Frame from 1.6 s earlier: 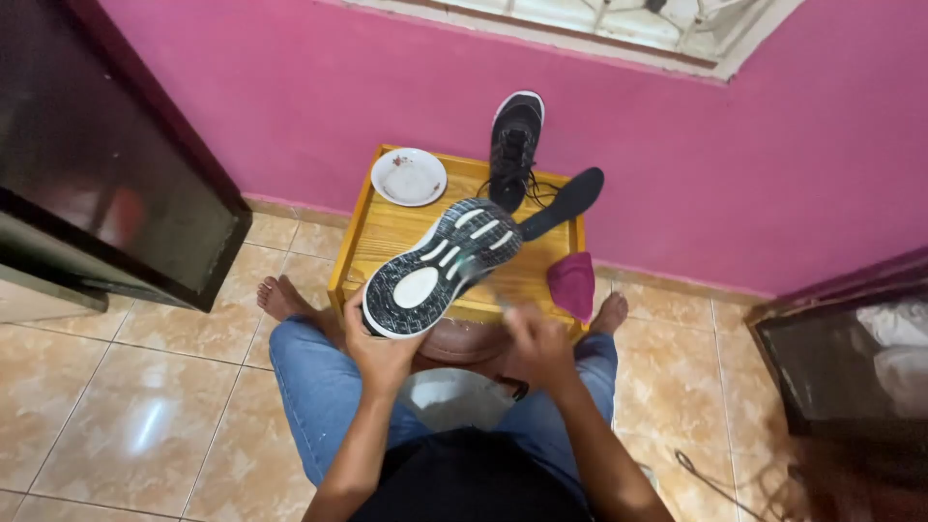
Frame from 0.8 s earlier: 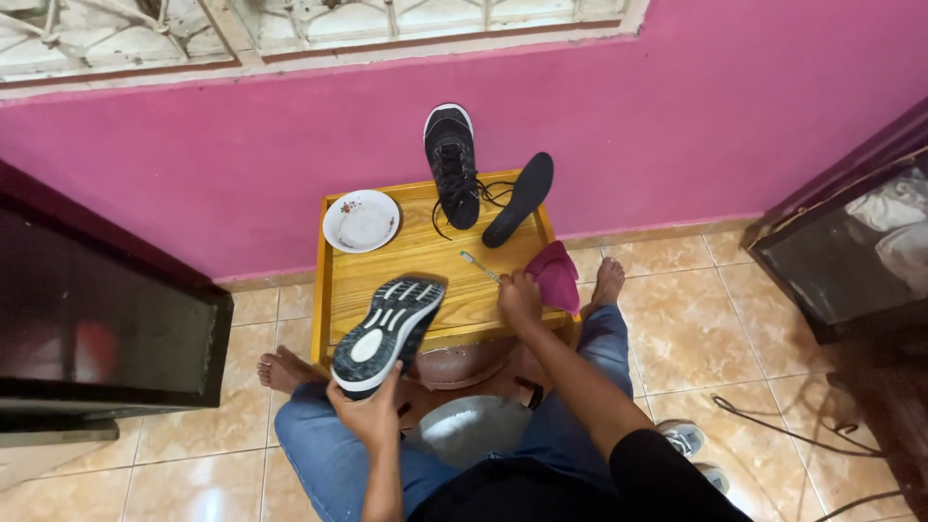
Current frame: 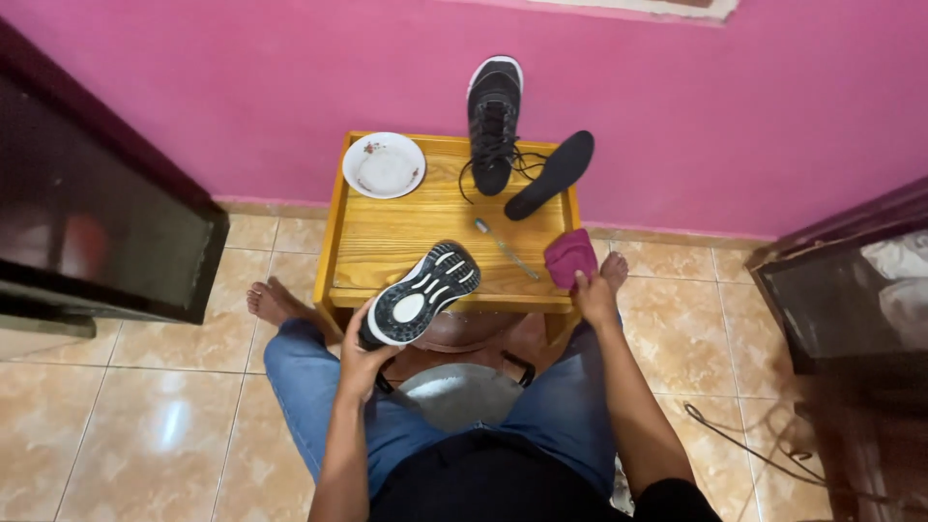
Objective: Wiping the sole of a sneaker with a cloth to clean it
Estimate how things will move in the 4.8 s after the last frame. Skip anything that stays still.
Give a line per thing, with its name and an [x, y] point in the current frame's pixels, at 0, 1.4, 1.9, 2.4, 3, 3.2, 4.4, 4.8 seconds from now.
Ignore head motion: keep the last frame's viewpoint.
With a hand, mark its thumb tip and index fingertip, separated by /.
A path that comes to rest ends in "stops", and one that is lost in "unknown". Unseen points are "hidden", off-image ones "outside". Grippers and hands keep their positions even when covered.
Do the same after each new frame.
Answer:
black sneaker with white midsole: [420, 296] [512, 251] [532, 247] [535, 256] [503, 272] [472, 296] [388, 382] [458, 403]
magenta cloth: [570, 257] [571, 280] [593, 287] [597, 292] [576, 311] [565, 327] [464, 397] [462, 379]
left hand: [409, 340]/[374, 293] outside unknown
right hand: [578, 255]/[588, 257] [539, 300]/[531, 273] [559, 298]/[552, 287] [568, 291]/[549, 279] [529, 360]/[569, 282] [522, 393]/[558, 305] [460, 474]/[433, 436] [452, 467]/[428, 436]

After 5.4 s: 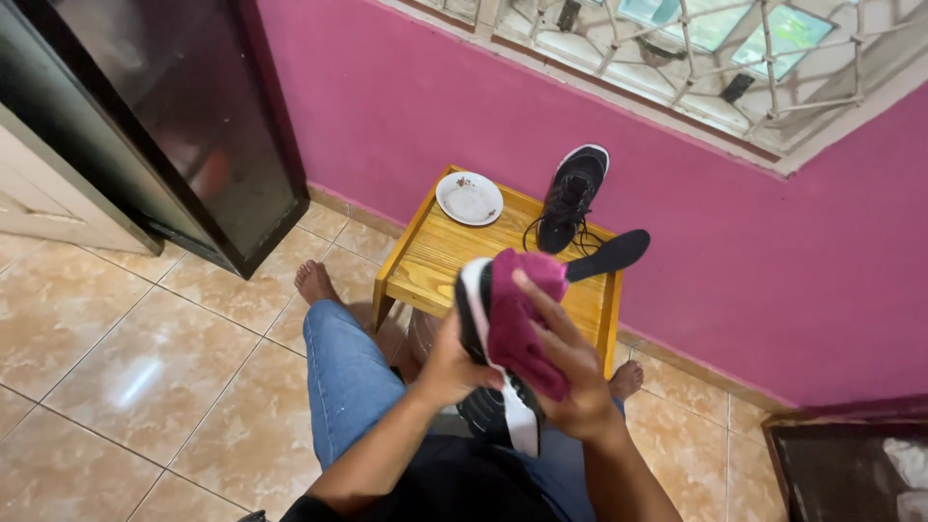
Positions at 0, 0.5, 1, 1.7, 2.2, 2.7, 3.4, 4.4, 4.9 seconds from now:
black sneaker with white midsole: [490, 360] [494, 362] [448, 304] [486, 333] [469, 317] [493, 334] [489, 353] [494, 322] [493, 331]
magenta cloth: [526, 319] [528, 320] [584, 332] [529, 335] [512, 332] [534, 310] [538, 306] [542, 299] [557, 304]
left hand: [498, 377]/[498, 286] [504, 382]/[506, 292] [419, 312]/[421, 259] [520, 385]/[504, 269] [516, 375]/[489, 270] [527, 388]/[505, 274] [496, 381]/[499, 300] [504, 341]/[487, 257] [510, 358]/[509, 269]
right hand: [506, 360]/[507, 315] [509, 366]/[504, 331] [571, 367]/[589, 324] [501, 382]/[507, 326] [474, 381]/[494, 327] [501, 342]/[509, 306] [498, 334]/[519, 285] [523, 301]/[527, 276] [512, 318]/[515, 307]

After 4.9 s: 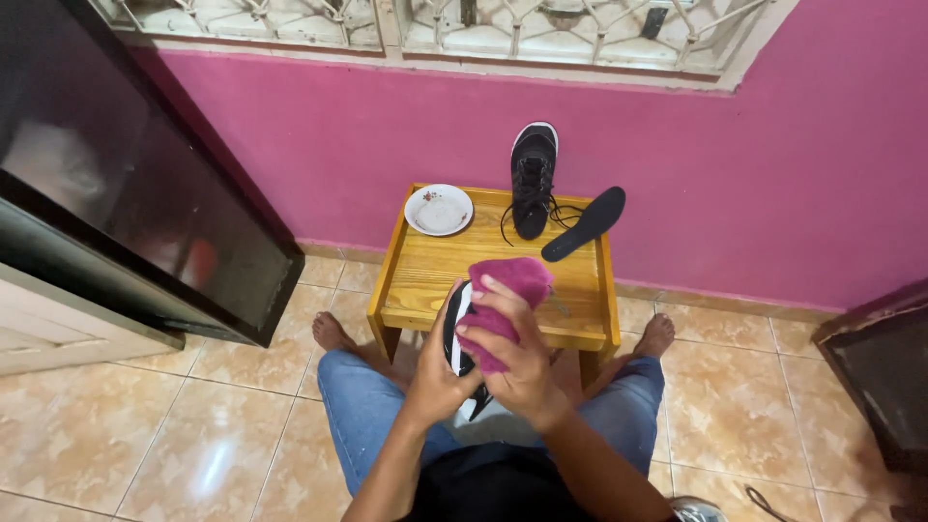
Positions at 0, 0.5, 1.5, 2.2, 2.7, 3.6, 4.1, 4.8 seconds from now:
black sneaker with white midsole: [461, 345] [485, 333] [466, 346] [489, 355] [495, 353] [484, 365] [476, 359] [445, 358]
magenta cloth: [503, 304] [527, 283] [508, 333] [534, 337] [538, 347] [534, 343] [545, 332] [499, 362]
left hand: [487, 365]/[458, 281] [497, 366]/[472, 292] [498, 376]/[466, 294] [515, 379]/[486, 299] [512, 394]/[504, 310] [469, 348]/[472, 303] [460, 340]/[460, 298] [418, 337]/[424, 295]
right hand: [465, 331]/[463, 319] [502, 295]/[501, 290] [502, 303]/[498, 281] [512, 331]/[531, 288] [508, 337]/[540, 295] [510, 336]/[534, 298] [548, 323]/[574, 304] [489, 357]/[488, 338]

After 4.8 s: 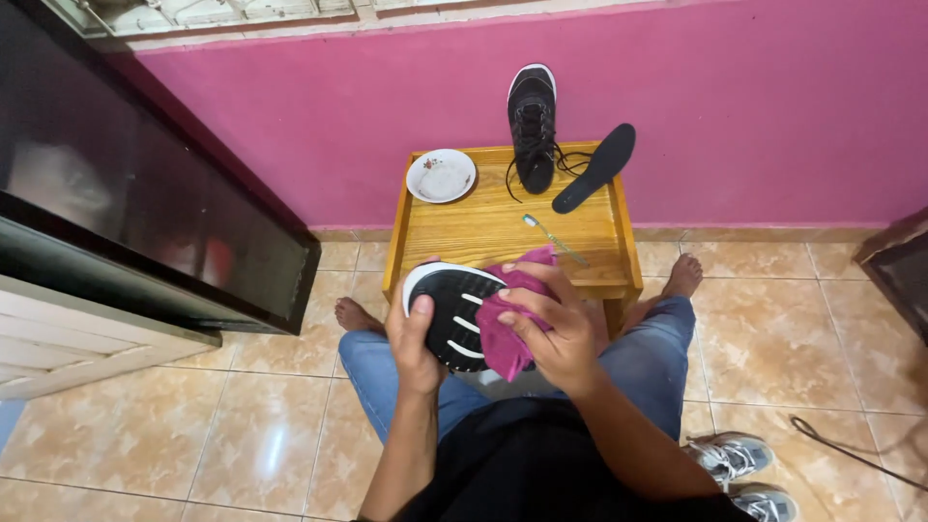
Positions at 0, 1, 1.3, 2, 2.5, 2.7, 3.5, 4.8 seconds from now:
black sneaker with white midsole: [457, 316] [440, 313] [435, 308] [424, 310] [458, 316] [428, 310] [439, 308] [448, 304]
magenta cloth: [512, 313] [498, 303] [505, 293] [501, 295] [514, 303] [513, 298] [515, 296] [498, 299]
left hand: [426, 298]/[428, 256] [371, 297]/[384, 259] [367, 295]/[373, 260] [351, 301]/[363, 256] [421, 296]/[429, 255] [346, 290]/[369, 274] [364, 289]/[391, 277] [405, 284]/[401, 258]

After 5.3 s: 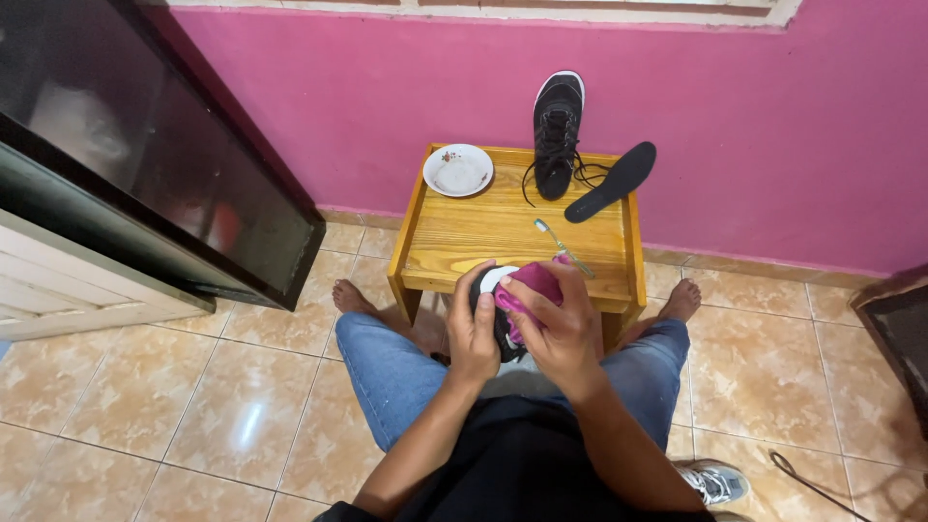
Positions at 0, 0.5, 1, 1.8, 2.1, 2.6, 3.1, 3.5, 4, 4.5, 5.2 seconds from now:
black sneaker with white midsole: [493, 307] [484, 300] [488, 295] [483, 300] [487, 299] [465, 305] [446, 297] [481, 295] [468, 291] [456, 294] [444, 292]
magenta cloth: [528, 296] [522, 300] [529, 304] [529, 312] [533, 318] [525, 314] [522, 310] [517, 324] [514, 313] [504, 314] [482, 311]
left hand: [484, 293]/[490, 260] [482, 292]/[474, 257] [487, 292]/[475, 257] [457, 301]/[444, 268] [471, 304]/[458, 270] [409, 295]/[421, 263] [366, 291]/[396, 263] [452, 292]/[453, 263] [426, 285]/[429, 256] [406, 288]/[409, 260] [407, 289]/[407, 261]
right hand: [505, 298]/[501, 281] [510, 301]/[512, 277] [512, 292]/[518, 283] [515, 287]/[522, 277] [514, 296]/[526, 286] [511, 297]/[521, 288] [510, 292]/[515, 284] [494, 310]/[500, 302] [495, 304]/[497, 299] [489, 305]/[493, 294] [474, 317]/[469, 294]

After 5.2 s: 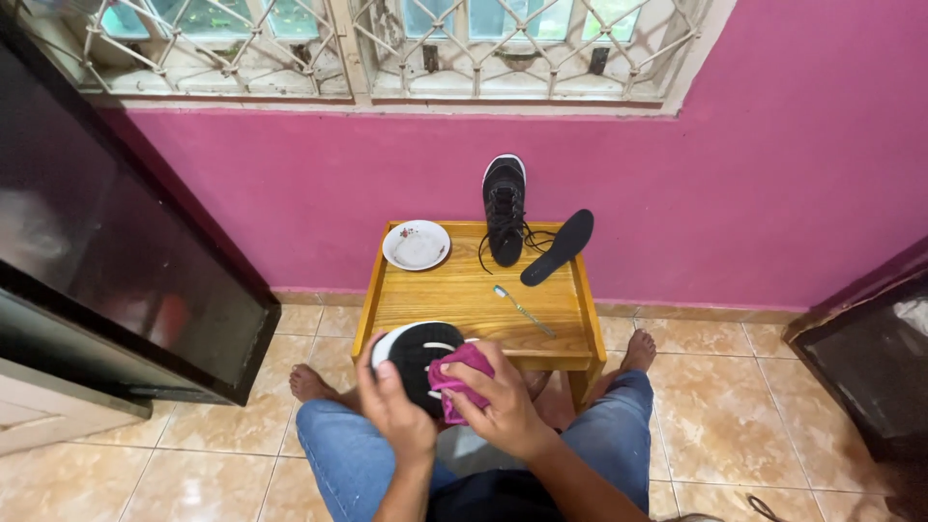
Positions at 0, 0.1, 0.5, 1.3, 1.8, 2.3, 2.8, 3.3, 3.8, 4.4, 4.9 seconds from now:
black sneaker with white midsole: [420, 365] [414, 363] [450, 357] [444, 355] [448, 356] [437, 360] [400, 362] [432, 357] [424, 350] [413, 348] [413, 347]
magenta cloth: [460, 380] [460, 378] [476, 384] [474, 378] [476, 383] [478, 379] [469, 375] [451, 377] [463, 380] [445, 373] [446, 377]
left hand: [384, 366]/[381, 338] [368, 368]/[364, 339] [427, 366]/[423, 338] [422, 358]/[422, 334] [433, 360]/[430, 334] [412, 364]/[406, 337] [349, 366]/[351, 338] [395, 353]/[399, 327] [373, 349]/[375, 330] [376, 348]/[373, 335] [367, 348]/[366, 330]
right hand: [452, 388]/[445, 365] [454, 384]/[446, 363] [459, 390]/[461, 372] [466, 384]/[459, 370] [468, 387]/[459, 373] [469, 381]/[465, 364] [465, 380]/[453, 366] [441, 402]/[429, 382] [451, 395]/[448, 372] [444, 397]/[429, 387] [440, 403]/[427, 392]

